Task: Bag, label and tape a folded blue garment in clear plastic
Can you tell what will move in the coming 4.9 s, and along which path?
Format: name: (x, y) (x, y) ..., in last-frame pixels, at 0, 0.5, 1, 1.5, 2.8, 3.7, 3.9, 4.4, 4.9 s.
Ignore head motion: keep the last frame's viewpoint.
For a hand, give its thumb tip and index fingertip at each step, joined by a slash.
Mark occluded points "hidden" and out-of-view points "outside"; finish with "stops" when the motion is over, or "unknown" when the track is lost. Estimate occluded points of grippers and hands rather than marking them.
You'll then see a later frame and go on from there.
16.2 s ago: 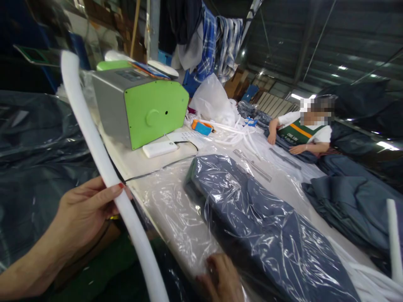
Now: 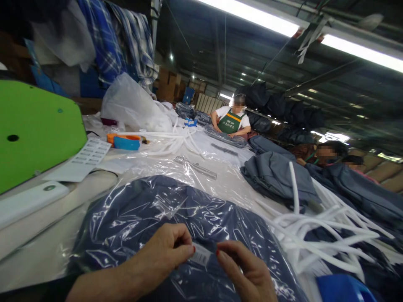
folded blue garment in clear plastic bag: (183, 243) (183, 243) (183, 243) (183, 243) (183, 243) (194, 276) (197, 286) (202, 286) (204, 289)
small white barcode label: (201, 255) (213, 224) (206, 220) (204, 220) (201, 225) stops
left hand: (194, 249)/(187, 253) (195, 266)/(204, 242) (199, 289)/(212, 285) (200, 287)/(212, 284) outside/(210, 288) (115, 273)/(118, 262) (118, 260)/(123, 248) outside outside
right hand: (220, 253)/(216, 251) (217, 220)/(218, 229) (207, 216)/(209, 221) (205, 217)/(206, 221) (196, 244)/(200, 230) outside outside outside outside

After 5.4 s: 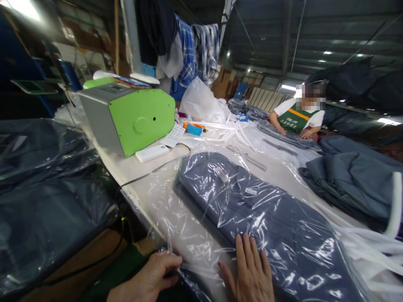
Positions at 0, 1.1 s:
folded blue garment in clear plastic bag: (255, 218) (257, 227)
left hand: (181, 259)/(178, 259) (186, 268)/(180, 262)

